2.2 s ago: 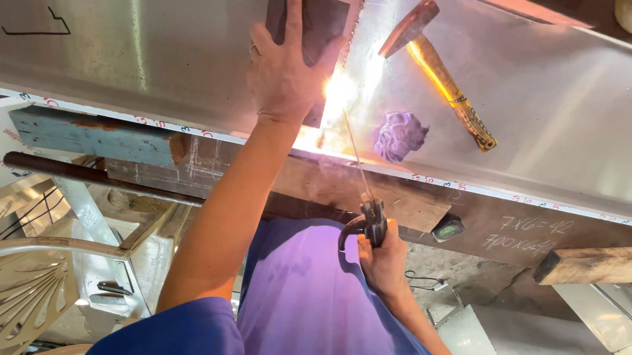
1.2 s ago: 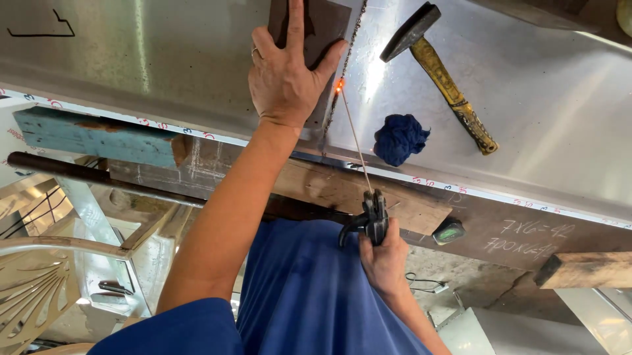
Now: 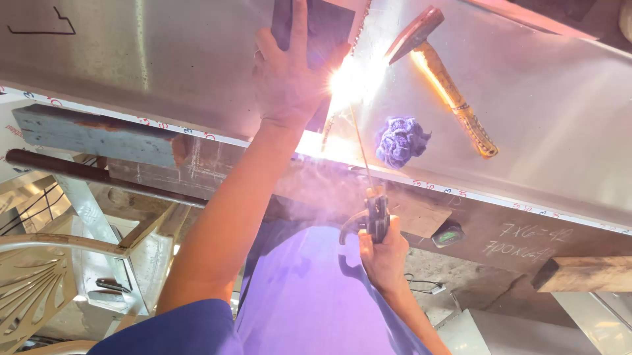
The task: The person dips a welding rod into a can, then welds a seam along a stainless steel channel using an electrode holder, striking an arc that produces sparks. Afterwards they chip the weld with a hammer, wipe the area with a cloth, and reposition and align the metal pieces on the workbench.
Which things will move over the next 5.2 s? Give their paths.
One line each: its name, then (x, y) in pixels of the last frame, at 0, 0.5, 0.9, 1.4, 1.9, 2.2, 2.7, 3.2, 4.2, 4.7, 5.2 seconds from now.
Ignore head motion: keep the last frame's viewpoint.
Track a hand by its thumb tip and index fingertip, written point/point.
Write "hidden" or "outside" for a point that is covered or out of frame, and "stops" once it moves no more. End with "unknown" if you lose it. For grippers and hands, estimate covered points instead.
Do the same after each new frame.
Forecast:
black electrode holder with welding rod: (377, 214) (378, 210) (379, 209) (379, 208) (378, 205) (380, 204) (380, 204) (378, 201) (381, 194) stops
right hand: (363, 229)/(376, 222) (364, 226)/(377, 219) (365, 224)/(378, 221) (364, 223)/(377, 220) (365, 221)/(376, 214) (367, 220)/(378, 214) (364, 217)/(377, 212) (365, 215)/(376, 208) (366, 208)/(381, 203) (368, 206)/(381, 204) (367, 203)/(378, 198)

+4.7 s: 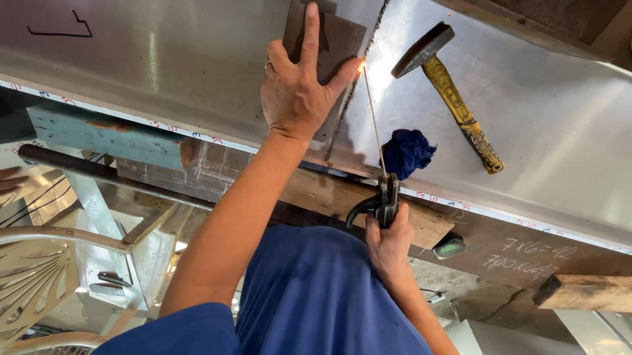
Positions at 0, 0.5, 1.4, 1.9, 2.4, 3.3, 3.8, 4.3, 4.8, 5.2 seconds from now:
black electrode holder with welding rod: (387, 201) (387, 200) (386, 194) (385, 191) (385, 190) (386, 187) (387, 184) (384, 180) (385, 176) (394, 181)
right hand: (372, 214)/(386, 213) (372, 212)/(383, 207) (371, 207)/(385, 196) (371, 203)/(384, 198) (371, 202)/(384, 196) (372, 199)/(385, 194) (374, 196)/(387, 193) (373, 193)/(385, 188) (371, 188)/(384, 180) (377, 193)/(390, 189)

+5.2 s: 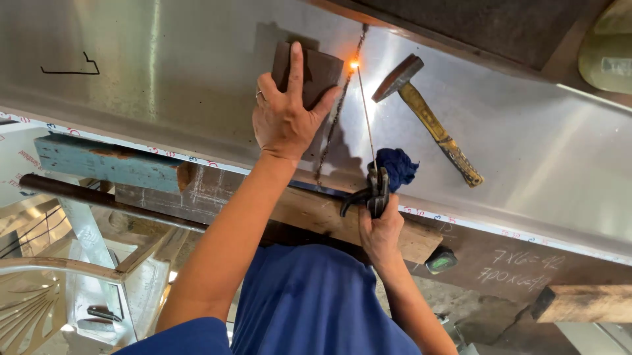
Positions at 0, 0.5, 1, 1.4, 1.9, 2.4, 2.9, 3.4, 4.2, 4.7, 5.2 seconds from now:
black electrode holder with welding rod: (378, 191) (471, 305) (500, 214) (475, 199) (475, 199) (518, 270) (520, 266) (510, 251) stops
crumpled dark blue cloth: (396, 167) (396, 167) (396, 167) (396, 167) (396, 167) (396, 167) (396, 167) (374, 136) (341, 100) (332, 130) (353, 48)
left hand: (338, 93)/(298, 47) (336, 93)/(303, 47) (337, 81)/(297, 38) (343, 78)/(302, 38) (346, 81)/(306, 40) (335, 86)/(301, 41) (332, 83)/(302, 35) (339, 70)/(294, 29) (336, 68)/(290, 25) stops
right hand: (365, 205)/(377, 200) (451, 304)/(468, 300) (482, 233)/(503, 231) (460, 217)/(484, 215) (460, 215)/(481, 216) (496, 267)/(520, 278) (497, 266)/(521, 279) (375, 162)/(382, 136) (340, 116)/(338, 97) (333, 145)/(331, 132) (353, 60)/(350, 37)

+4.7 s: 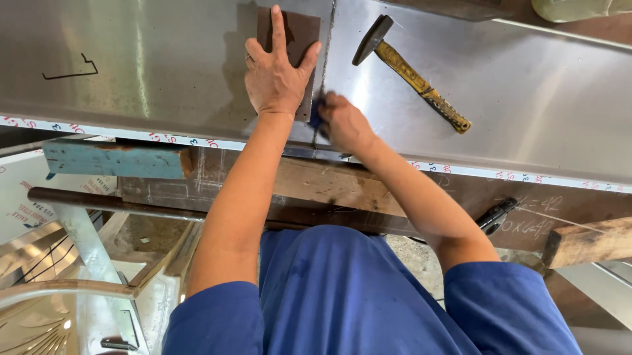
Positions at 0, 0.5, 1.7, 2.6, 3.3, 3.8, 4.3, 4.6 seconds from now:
crumpled dark blue cloth: (321, 112) (332, 32) (329, 44) (331, 18) (342, 139) stops
yellow-handled hammer: (415, 80) (415, 80) (415, 80) (415, 80) (410, 82) (392, 65) (384, 62) (375, 85)
right hand: (324, 125)/(321, 112) (333, 42)/(328, 20) (331, 55)/(328, 42) (334, 40)/(331, 27) (374, 104)/(398, 73) (385, 60)/(392, 57) (372, 56)/(383, 61) (365, 76)/(372, 74)

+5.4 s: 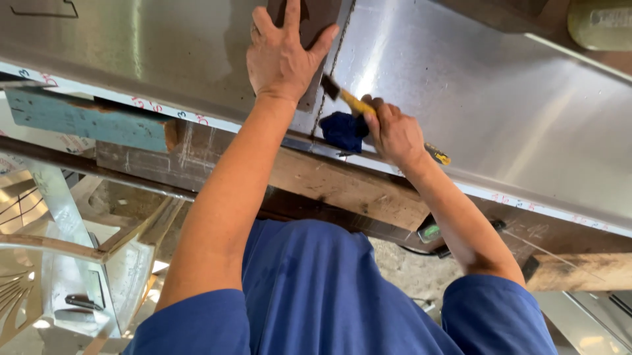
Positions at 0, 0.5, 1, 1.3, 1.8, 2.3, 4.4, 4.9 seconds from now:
yellow-handled hammer: (382, 118) (378, 140) (386, 131) (399, 81) (408, 33) stops
left hand: (333, 27)/outside (333, 28)/outside (336, 29)/outside (338, 28)/outside (337, 29)/outside (336, 31)/outside (287, 113)/(276, 124) (287, 114)/(276, 121)
right hand: (367, 114)/(371, 103) (358, 130)/(366, 124) (361, 127)/(370, 121) (386, 69)/(392, 79) (396, 15)/(404, 33) (400, 21)/(409, 37) unknown

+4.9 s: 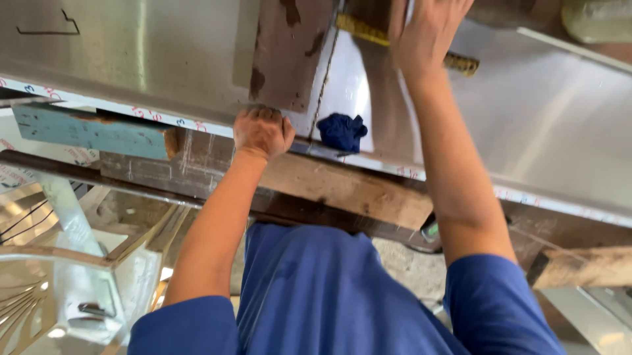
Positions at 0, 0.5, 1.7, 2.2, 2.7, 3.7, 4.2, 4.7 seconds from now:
yellow-handled hammer: (400, 43) (400, 43) (403, 58) (382, 116) (380, 140) (401, 48) (406, 51) (402, 121)

